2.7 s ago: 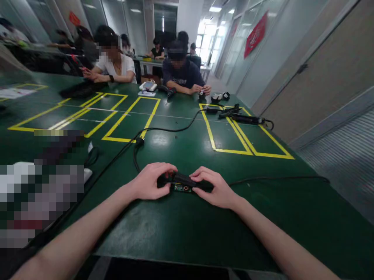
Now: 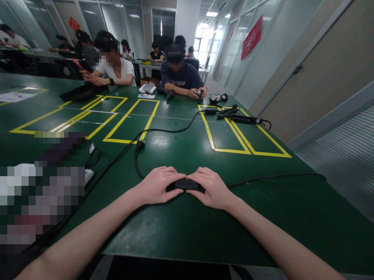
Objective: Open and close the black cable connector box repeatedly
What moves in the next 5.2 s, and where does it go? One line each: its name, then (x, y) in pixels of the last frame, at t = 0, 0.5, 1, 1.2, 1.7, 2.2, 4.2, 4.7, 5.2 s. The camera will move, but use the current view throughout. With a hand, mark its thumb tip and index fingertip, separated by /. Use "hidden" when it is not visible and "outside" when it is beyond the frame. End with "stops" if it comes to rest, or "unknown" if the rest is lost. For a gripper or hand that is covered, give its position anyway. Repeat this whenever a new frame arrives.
black connector box cover: (186, 183) (187, 181) (189, 182) (189, 182) (263, 132) hidden hidden hidden hidden
black connector box base: (186, 187) (187, 186) (189, 187) (188, 186) (259, 135) hidden hidden hidden hidden
circuit board with black power cord: (186, 185) (186, 183) (189, 185) (189, 185) (262, 134) hidden hidden hidden hidden
right hand: (186, 190)/(184, 183) (186, 190)/(184, 179) (189, 192)/(192, 186) (191, 189)/(196, 186) (262, 134)/(274, 142) unknown

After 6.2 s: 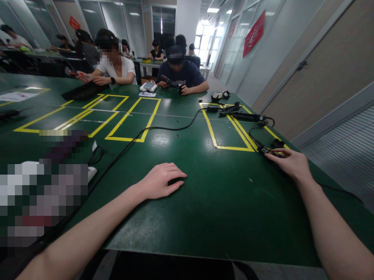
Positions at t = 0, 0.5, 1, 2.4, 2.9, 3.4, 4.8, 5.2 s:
black connector box cover: (278, 144) hidden hidden (174, 164) (182, 166) stops
black connector box base: (270, 157) (270, 157) (260, 157) (182, 209) (183, 206) stops
circuit board with black power cord: (275, 152) (270, 151) (266, 150) (187, 185) (184, 180) (181, 183) (182, 174) (182, 171)
left hand: (183, 182)/(187, 179) (183, 182)/(186, 180) (183, 183)/(186, 181) (183, 205)/(192, 165) (183, 202)/(185, 175) (184, 195)/(182, 180) (175, 171)/(175, 170) (173, 172)/(177, 165)

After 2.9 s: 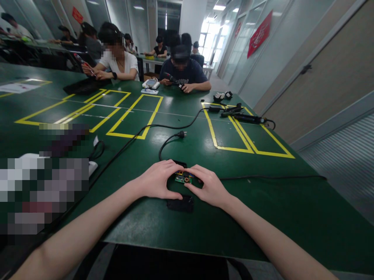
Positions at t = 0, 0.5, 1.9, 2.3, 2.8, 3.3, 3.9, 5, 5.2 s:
black connector box base: (180, 204) (180, 204) (180, 204) (180, 204) (181, 184) (182, 184) (183, 185) (183, 185) (183, 181)
circuit board with black power cord: (183, 178) (181, 181) (182, 172) (182, 169) (181, 169) (181, 169) (184, 167) (184, 181) (183, 178)
left hand: (182, 199)/(185, 173) (183, 193)/(181, 178) (175, 168)/(175, 168) (173, 170)/(177, 163) (174, 180)/(178, 162) (173, 182)/(179, 162) (170, 166)/(171, 165) (170, 178)/(169, 178) (170, 176)/(168, 177)
right hand: (186, 183)/(180, 172) (182, 185)/(177, 177) (187, 178)/(184, 164) (196, 170)/(195, 169) (191, 178)/(191, 161) (190, 182)/(190, 159) (197, 169)/(200, 168) (198, 174)/(200, 181) (197, 173)/(199, 179)

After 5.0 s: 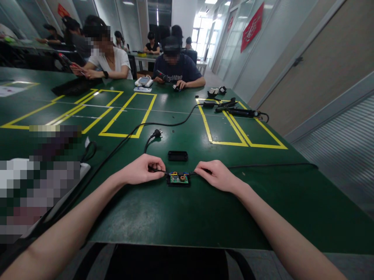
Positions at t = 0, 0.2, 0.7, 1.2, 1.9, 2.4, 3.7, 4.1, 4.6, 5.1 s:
black connector box cover: (178, 156) (178, 156) (178, 156) (178, 156) (179, 157) (180, 158) (181, 167) (181, 169) stops
black connector box base: (179, 183) (179, 178) (179, 173) (180, 171) (180, 172) (180, 172) (181, 173) stops
circuit board with black power cord: (179, 178) (178, 175) (179, 171) (180, 168) (180, 169) (180, 169) (181, 171) stops
left hand: (165, 176)/(164, 176) (165, 174)/(163, 175) (167, 170)/(168, 168) (169, 167)/(170, 170) (175, 176)/(176, 160) (174, 177)/(177, 164) (174, 174)/(176, 167) (170, 174)/(177, 167) (175, 174)/(175, 170) (178, 176)/(180, 168)
right hand: (193, 170)/(196, 177) (193, 169)/(194, 175) (192, 171)/(191, 173) (191, 169)/(191, 174) (191, 162)/(184, 156) (189, 162)/(187, 163) (186, 177)/(185, 168) (184, 179)/(184, 170) (184, 177)/(181, 170) (182, 178)/(181, 171)

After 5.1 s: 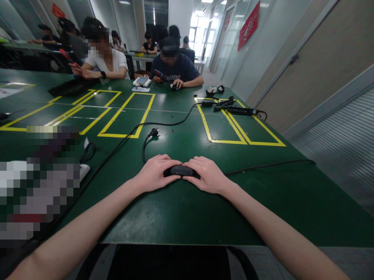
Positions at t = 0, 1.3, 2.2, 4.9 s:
black connector box cover: (182, 170) (187, 175) (271, 133) hidden
black connector box base: (182, 174) (186, 180) (269, 136) (252, 149)
circuit board with black power cord: (182, 172) (187, 178) (271, 134) (255, 143)
left hand: (179, 175)/(181, 167) (180, 180)/(184, 170) (179, 175)/(184, 172) (178, 177)/(181, 176)
right hand: (183, 177)/(182, 171) (185, 188)/(190, 177) (264, 134)/(278, 139) (250, 144)/(256, 146)

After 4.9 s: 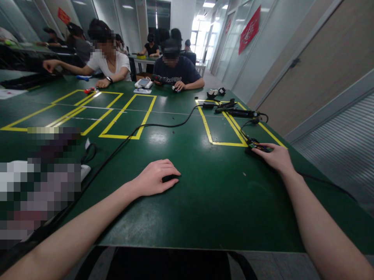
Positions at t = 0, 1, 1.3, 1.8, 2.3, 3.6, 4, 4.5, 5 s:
black connector box cover: hidden (185, 181) (189, 170) (187, 171) (186, 167) (181, 162) stops
black connector box base: (252, 152) (194, 206) (195, 206) (198, 206) (191, 194) (184, 188) (171, 185) (174, 187) (174, 187)
circuit board with black power cord: (256, 145) (192, 192) (197, 191) (194, 188) (191, 180) (183, 175) stops
left hand: (178, 179)/(181, 178) (189, 206)/(180, 187) (188, 207)/(188, 178) (191, 207)/(191, 177) (179, 188)/(186, 174) (176, 182)/(179, 168) (162, 176)/(167, 174) (175, 176)/(169, 173) (169, 183)/(169, 170)
right hand: (251, 146)/(257, 148) (192, 196)/(186, 189) (196, 196)/(191, 188) (197, 201)/(188, 185) (187, 185)/(185, 175) (196, 174)/(196, 177) (196, 174)/(195, 176) (194, 170)/(195, 173) (195, 171)/(195, 174)

